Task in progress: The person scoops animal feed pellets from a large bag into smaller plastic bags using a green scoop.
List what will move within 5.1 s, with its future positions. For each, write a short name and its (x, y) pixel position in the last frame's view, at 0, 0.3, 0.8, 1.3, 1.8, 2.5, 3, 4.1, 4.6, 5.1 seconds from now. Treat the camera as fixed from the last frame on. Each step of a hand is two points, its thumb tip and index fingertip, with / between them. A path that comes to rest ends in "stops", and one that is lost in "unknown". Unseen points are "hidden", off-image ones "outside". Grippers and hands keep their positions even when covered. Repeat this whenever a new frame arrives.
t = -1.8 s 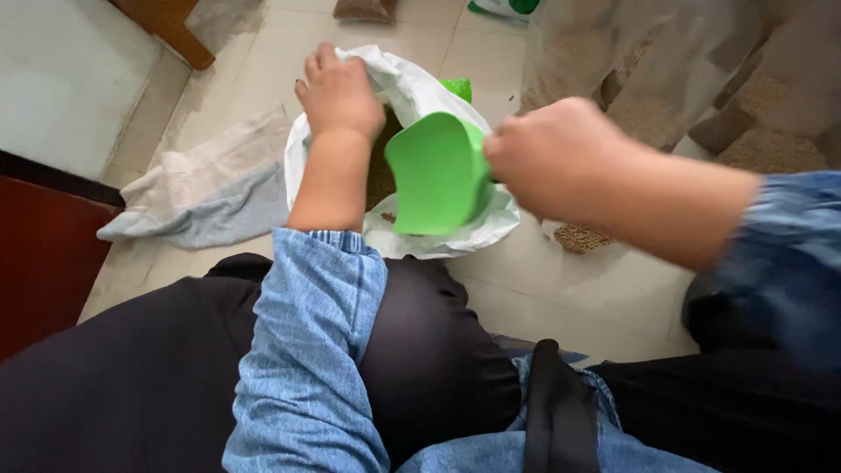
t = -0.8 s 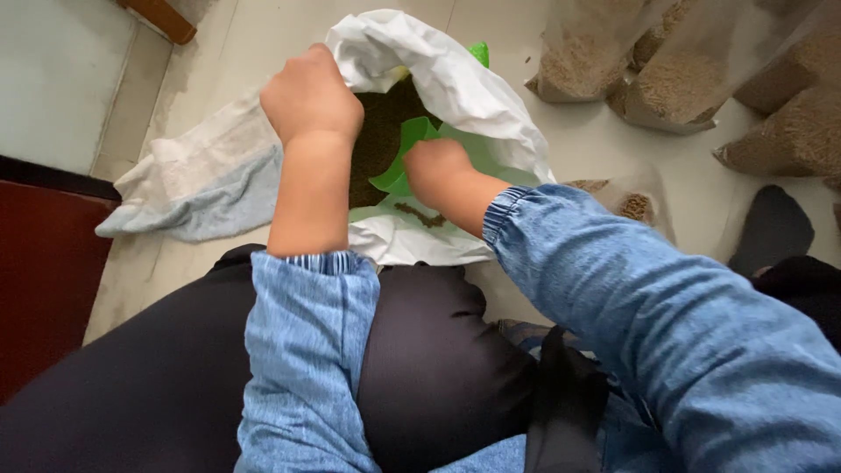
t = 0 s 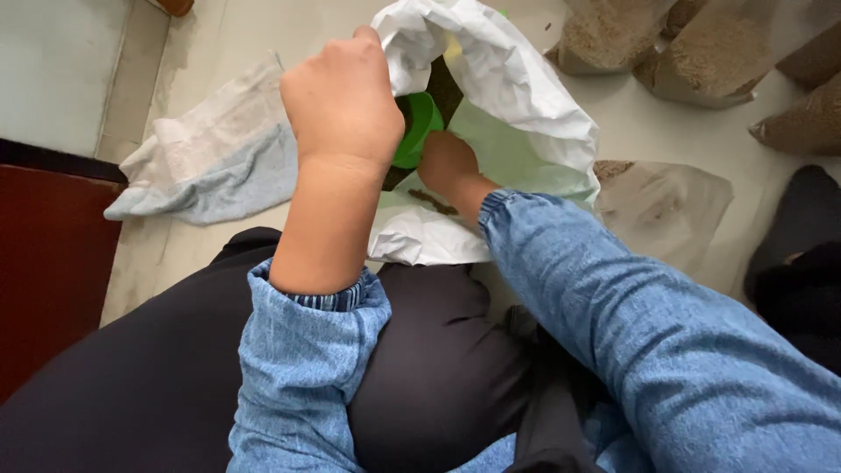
green plastic scoop: (418, 126) (417, 123) (409, 115) (466, 152) (498, 193) outside outside outside outside outside
large white feed sack: (467, 131) (474, 128) (483, 124) (539, 147) (564, 181) (508, 211) stops
small clear plastic bag of pellets: (650, 210) (650, 210) (650, 210) (650, 210) (650, 210) (650, 210) (650, 210) (623, 214) (616, 214) (599, 205)
left hand: (353, 87)/(362, 72) (363, 87)/(371, 74) (360, 75)/(363, 66) outside outside (546, 265)/(526, 238) (674, 271)/(687, 229) (736, 209)/(802, 172) (741, 211)/(809, 170) (737, 216)/(819, 166)
right hand: (430, 160)/(435, 159) (423, 155)/(426, 153) (430, 163)/(429, 142) (523, 216)/(516, 190) (587, 266)/(569, 232) outside outside outside outside outside

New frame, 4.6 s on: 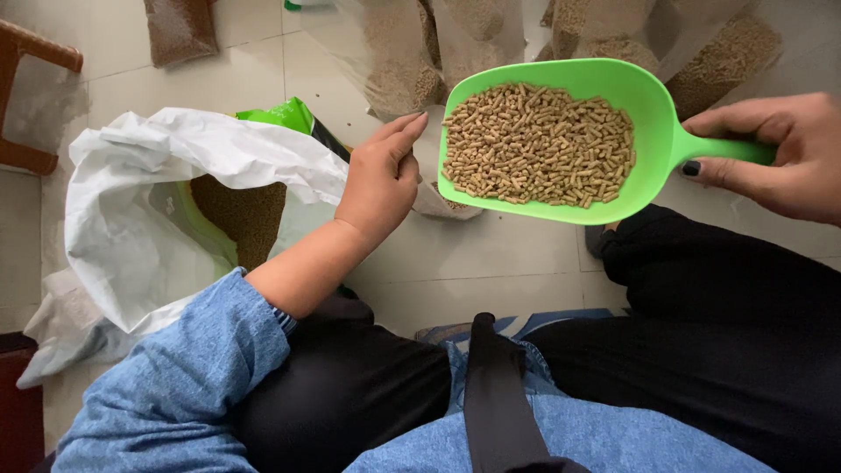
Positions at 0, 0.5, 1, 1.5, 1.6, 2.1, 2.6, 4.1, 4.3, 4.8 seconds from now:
green plastic scoop: (565, 141) (562, 159) (561, 152) (554, 149) (556, 147) (567, 39) (451, 51) (513, 23) (494, 24) outside
small clear plastic bag of pellets: (444, 200) (428, 198) (441, 203) (452, 205) (456, 202) (459, 181) (458, 178) (471, 159) (472, 164) (475, 152)
left hand: (405, 160)/(424, 120) (406, 164)/(424, 115) (415, 168)/(435, 121) (422, 169)/(443, 124) (421, 170)/(441, 127) (414, 164)/(424, 123) (414, 159)/(407, 112) (404, 153)/(396, 143) (412, 158)/(428, 155) (406, 157)/(419, 129)
right hand: (703, 176)/(687, 134) (706, 187)/(681, 146) (700, 176)/(681, 141) (668, 156)/(670, 142) (657, 155)/(694, 154) (668, 92)/(673, 69) (491, 162)/(521, 121) (536, 139)/(559, 96) (515, 146)/(548, 91) (554, 97)/(579, 55)

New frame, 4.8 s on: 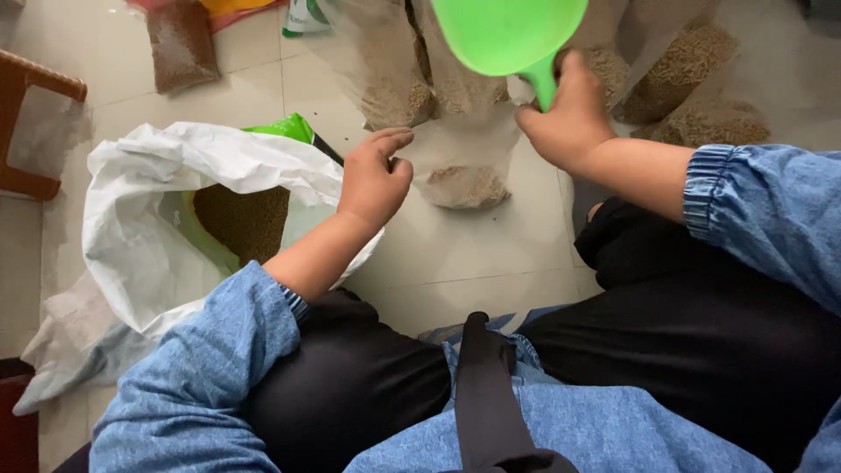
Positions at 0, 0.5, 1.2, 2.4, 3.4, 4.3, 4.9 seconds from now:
green plastic scoop: (510, 26) (498, 18) (510, 15) (350, 200) (287, 185) (283, 201) hidden
small clear plastic bag of pellets: (464, 168) (461, 173) (462, 177) (474, 204) stops
left hand: (398, 167)/(410, 142) (401, 174)/(408, 146) (419, 167)/(416, 146) (197, 110)/(177, 85) (152, 145)/(160, 174) (161, 239)/(166, 254) (139, 158)/(147, 180)
right hand: (530, 112)/(550, 75) (530, 124)/(548, 85) (522, 115)/(544, 72) (440, 189)/(437, 165) (291, 218)/(297, 219) (308, 222)/(310, 224) (289, 251)/(298, 252)

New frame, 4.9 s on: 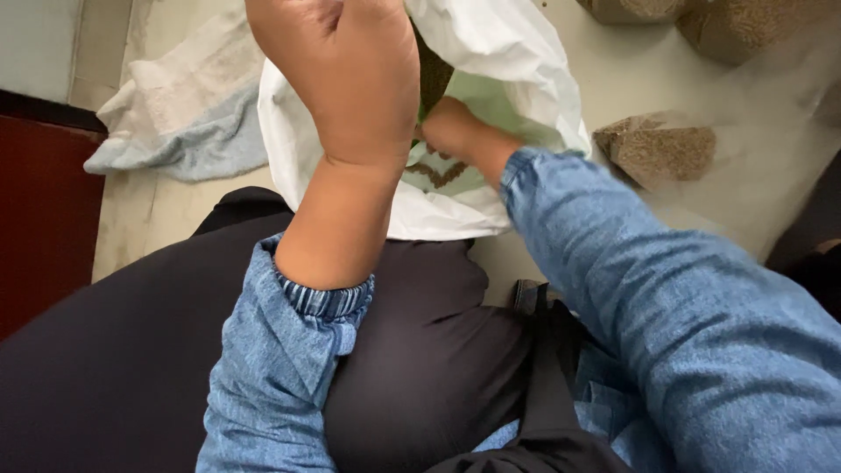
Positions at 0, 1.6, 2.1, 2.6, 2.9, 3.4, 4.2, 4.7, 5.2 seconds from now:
green plastic scoop: hidden (393, 106) (427, 131) (459, 146) (521, 157) outside outside outside outside
small clear plastic bag of pellets: (664, 148) (664, 148) (664, 148) (664, 148) (664, 148) (664, 148) (684, 136) (693, 130) (704, 143)
left hand: outside/(343, 10) outside outside unknown
right hand: (423, 133)/(431, 136) (427, 134)/(433, 148) (485, 177)/(487, 188) (526, 195)/(529, 204) (632, 193)/(616, 193) outside outside outside outside

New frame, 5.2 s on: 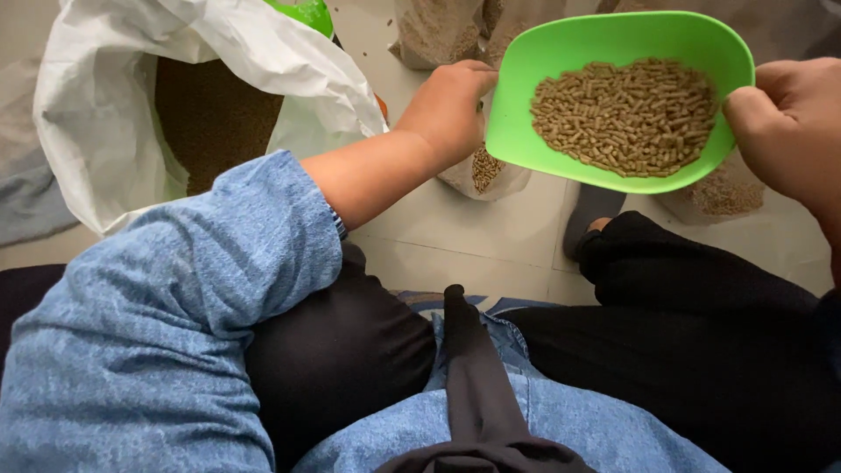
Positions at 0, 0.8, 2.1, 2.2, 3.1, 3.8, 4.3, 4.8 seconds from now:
green plastic scoop: (620, 102) (596, 104) (608, 21) (579, 24) outside outside outside outside
small clear plastic bag of pellets: (486, 168) (486, 160) (502, 150) (523, 154) (510, 145) (505, 143) (502, 136) (499, 132)
left hand: (487, 108)/(504, 81) (473, 106)/(505, 78) (486, 119)/(489, 112) (538, 121)/(536, 129) (495, 115)/(487, 104) (478, 112)/(485, 100) (481, 114)/(490, 99) (485, 114)/(496, 89)
right hand: (748, 97)/(727, 87) (688, 96)/(715, 111) (580, 130)/(604, 82) (578, 123)/(590, 70) (623, 94)/(654, 72) (614, 83)/(633, 62) (626, 86)/(654, 64) (598, 101)/(618, 82)

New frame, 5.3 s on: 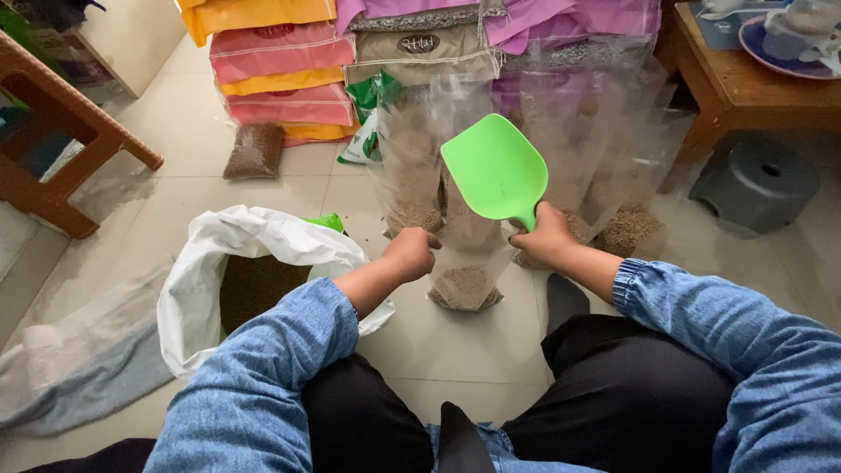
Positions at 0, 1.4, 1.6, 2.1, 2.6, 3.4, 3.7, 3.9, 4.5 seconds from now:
green plastic scoop: (497, 169) (505, 157) (512, 142) (511, 156) (495, 163) (513, 135) (501, 158) (485, 157) (514, 145)
left hand: (426, 256)/(437, 249) (428, 254)/(436, 250) (432, 244)/(438, 235) (443, 246)/(441, 241) (440, 252)/(440, 248) (425, 238)/(428, 231) (431, 255)/(433, 255) (438, 250)/(440, 248) (422, 246)/(430, 244)
right hand: (516, 237)/(528, 223) (521, 235)/(538, 219) (520, 225)/(541, 209) (514, 228)/(539, 216) (507, 237)/(524, 222) (516, 214)/(537, 202) (506, 232)/(527, 220) (481, 230)/(513, 219) (516, 228)/(535, 208)

